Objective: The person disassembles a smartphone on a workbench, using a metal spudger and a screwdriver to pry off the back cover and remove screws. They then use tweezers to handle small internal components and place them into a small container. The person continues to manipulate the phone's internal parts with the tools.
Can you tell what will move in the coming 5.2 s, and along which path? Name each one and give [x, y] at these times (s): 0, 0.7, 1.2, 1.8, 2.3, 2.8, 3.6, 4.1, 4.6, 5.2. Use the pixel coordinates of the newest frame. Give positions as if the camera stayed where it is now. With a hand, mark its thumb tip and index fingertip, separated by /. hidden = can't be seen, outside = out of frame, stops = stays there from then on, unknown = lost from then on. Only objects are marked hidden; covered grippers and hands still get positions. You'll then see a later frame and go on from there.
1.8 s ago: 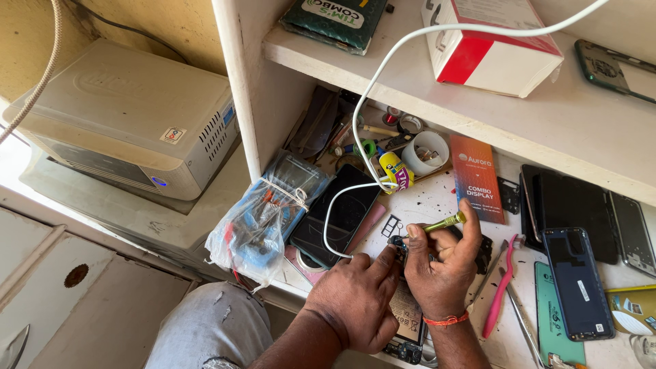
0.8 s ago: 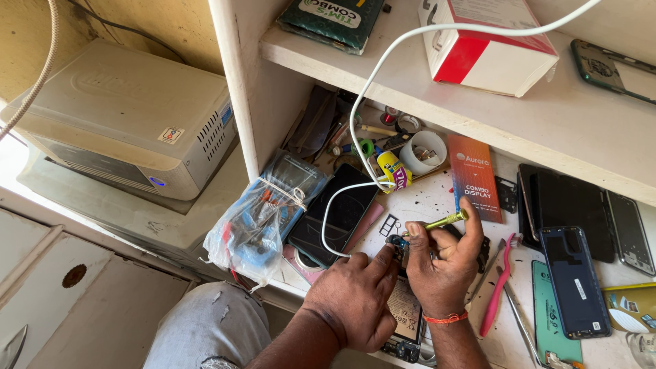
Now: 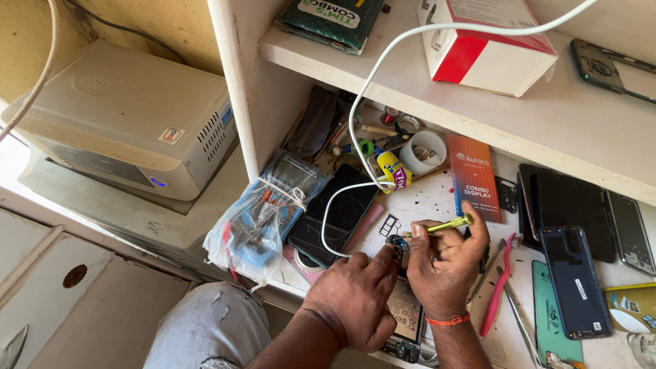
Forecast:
yellow-green precision screwdriver: [443, 227] [442, 227] [457, 225] [429, 203] [395, 233] [387, 238] [389, 232] [406, 215] [445, 234] [521, 226]
right hand: [419, 229]/[463, 203] [417, 230]/[460, 205] [432, 221]/[480, 202] [417, 213]/[413, 208] [396, 240]/[395, 234] [403, 237]/[397, 233] [400, 238]/[392, 232] [409, 223]/[410, 214] [439, 239]/[444, 234] [502, 231]/[498, 231]

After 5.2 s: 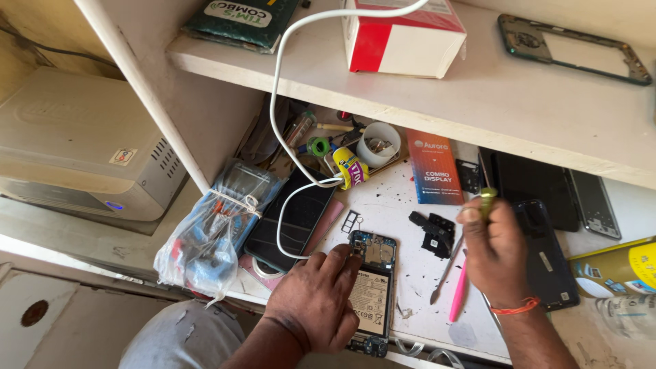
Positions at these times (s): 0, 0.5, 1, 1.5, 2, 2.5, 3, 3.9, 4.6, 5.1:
yellow-green precision screwdriver: [485, 206] [522, 207] [489, 210] [422, 247] [418, 246] [419, 244] [400, 256] [476, 234] [478, 228] [468, 237]
right hand: [467, 214]/[465, 214] [503, 211]/[499, 217] [474, 221]/[470, 226] [412, 251]/[418, 251] [409, 251]/[415, 250] [408, 250]/[414, 251] [399, 264]/[403, 254] [462, 234]/[459, 234] [468, 234]/[464, 232] [462, 240]/[460, 238]

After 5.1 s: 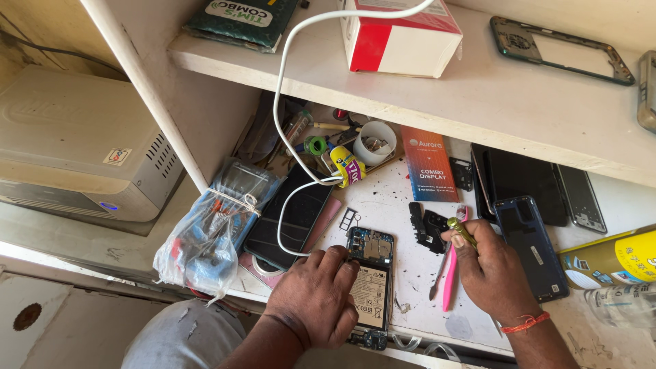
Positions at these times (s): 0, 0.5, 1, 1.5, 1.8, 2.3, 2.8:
yellow-green precision screwdriver: [462, 233] [468, 234] [475, 235] [472, 225] [475, 222] [418, 232] [373, 248]
left hand: [346, 307]/[348, 264] [346, 308]/[348, 263] [346, 307]/[348, 263] [346, 306]/[348, 262] [347, 307]/[347, 262] [351, 310]/[350, 263] [361, 309]/[355, 267]
right hand: [456, 236]/[455, 234] [460, 237]/[459, 235] [465, 239]/[464, 238] [463, 232]/[467, 236] [465, 229]/[468, 229] [407, 237]/[410, 234] [380, 252]/[372, 244]

